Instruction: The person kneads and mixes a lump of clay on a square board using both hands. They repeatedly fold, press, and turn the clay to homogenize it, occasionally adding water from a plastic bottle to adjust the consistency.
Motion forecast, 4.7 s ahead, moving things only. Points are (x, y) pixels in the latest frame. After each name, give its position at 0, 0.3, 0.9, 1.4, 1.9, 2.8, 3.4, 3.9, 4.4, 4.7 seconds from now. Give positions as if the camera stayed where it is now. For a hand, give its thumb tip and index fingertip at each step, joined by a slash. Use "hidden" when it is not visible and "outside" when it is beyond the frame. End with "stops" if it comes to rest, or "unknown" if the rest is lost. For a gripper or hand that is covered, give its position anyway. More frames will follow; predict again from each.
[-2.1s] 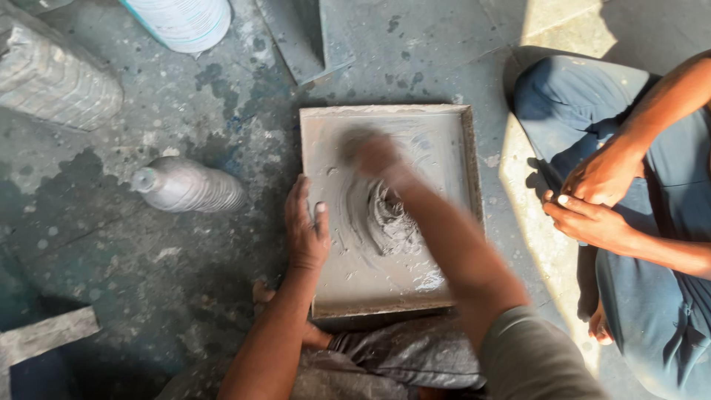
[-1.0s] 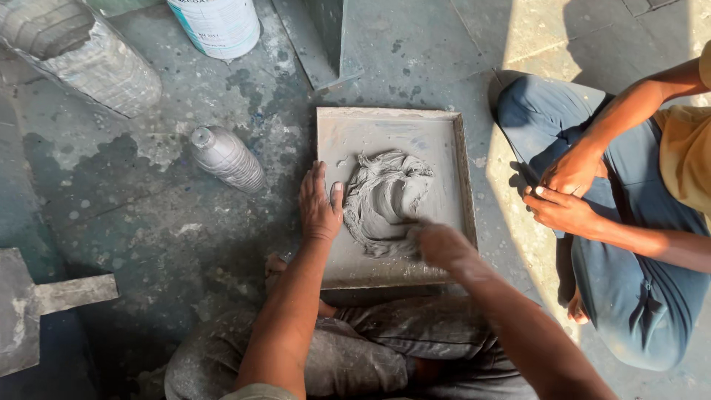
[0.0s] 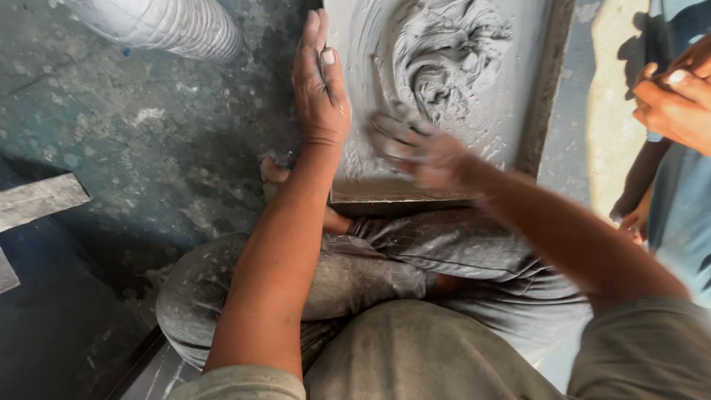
lump of wet gray clay: (447, 58) (444, 70) (437, 69) (452, 74) (420, 53) (437, 63) (441, 79) (444, 78) (440, 62) (441, 61)
left hand: (327, 56)/(313, 18) (335, 60)/(316, 22) (344, 59)/(326, 23) (359, 72)/(326, 34) (344, 80)/(323, 42) (336, 80)/(320, 42) (337, 82)/(322, 49) (338, 82)/(322, 48) (355, 84)/(331, 44) (357, 81)/(332, 43)
right hand: (405, 148)/(380, 138) (462, 147)/(435, 137) outside (417, 112)/(424, 108) (369, 125)/(371, 100) outside (460, 111)/(461, 88) (488, 117)/(493, 116) (504, 71)/(517, 57) (501, 138)/(504, 134)

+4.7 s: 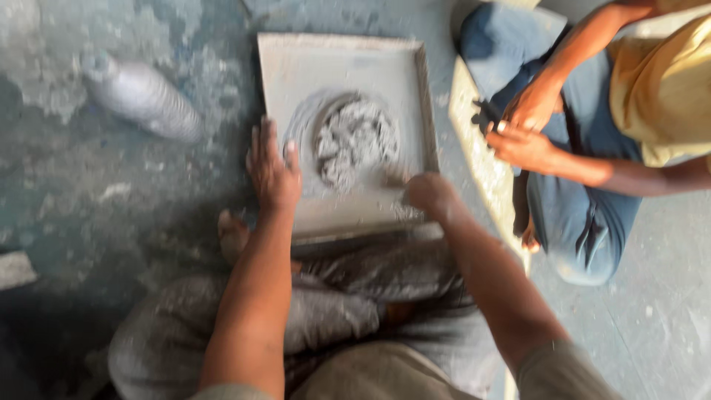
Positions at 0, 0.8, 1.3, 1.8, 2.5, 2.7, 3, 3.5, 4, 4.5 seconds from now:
lump of wet gray clay: (355, 140) (354, 143) (356, 148) (363, 152) (344, 142) (346, 157) (344, 150) (339, 139) (331, 148) (336, 156)
left hand: (292, 148)/(270, 124) (289, 151)/(269, 129) (280, 151)/(268, 129) (283, 153)/(268, 132) (285, 153)/(268, 131) (286, 151)/(270, 130) (288, 152)/(271, 133) (282, 145)/(267, 124) (283, 145)/(268, 124) (275, 147)/(264, 126)
right hand: (412, 187)/(414, 186) (387, 194)/(371, 187) (308, 208)/(297, 195) (383, 122)/(396, 118) (319, 186)/(315, 146) (356, 208)/(348, 191) (388, 154)/(378, 144) (393, 116)/(392, 110) (333, 161)/(329, 148) (294, 105)/(315, 100)

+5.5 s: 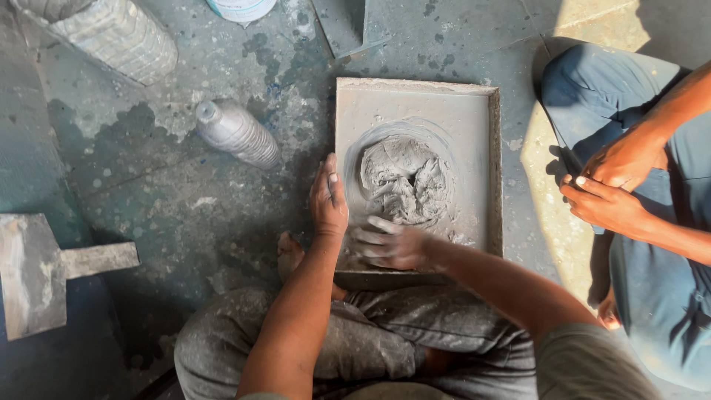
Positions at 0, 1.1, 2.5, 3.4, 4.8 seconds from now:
lump of wet gray clay: (404, 180) (403, 186) (429, 179) (410, 166) (400, 165)
left hand: (333, 173)/(332, 155) (346, 175)/(333, 154) (374, 189)/(364, 160) (359, 171)/(346, 144) (359, 175)/(344, 147)
right hand: (383, 258)/(363, 252) (449, 168)/(433, 164) (445, 140)/(463, 134) (409, 237)/(393, 220) (411, 165)/(418, 157)

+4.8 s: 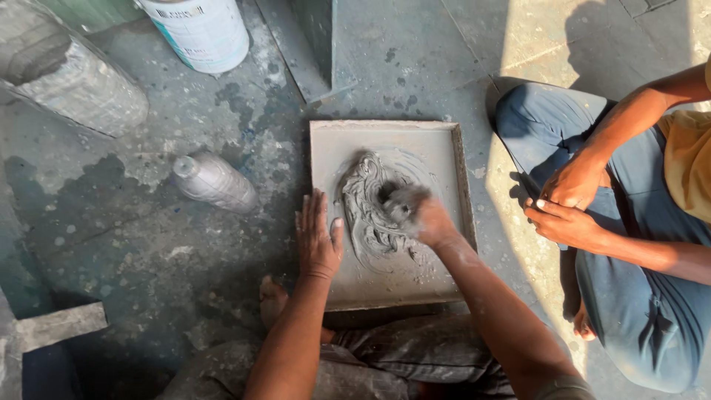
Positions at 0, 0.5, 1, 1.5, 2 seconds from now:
clay-smeared plastic water bottle: (214, 182) (214, 182) (214, 182) (213, 184) (319, 185)
left hand: (337, 217)/(321, 191) (332, 222)/(314, 197) (271, 222)/(216, 237) (254, 194)/(194, 178) (309, 220)/(291, 165)
right hand: (386, 204)/(391, 195) (332, 230)/(331, 206) (419, 221)/(407, 213) (421, 173)/(413, 174) (396, 246)/(399, 224)

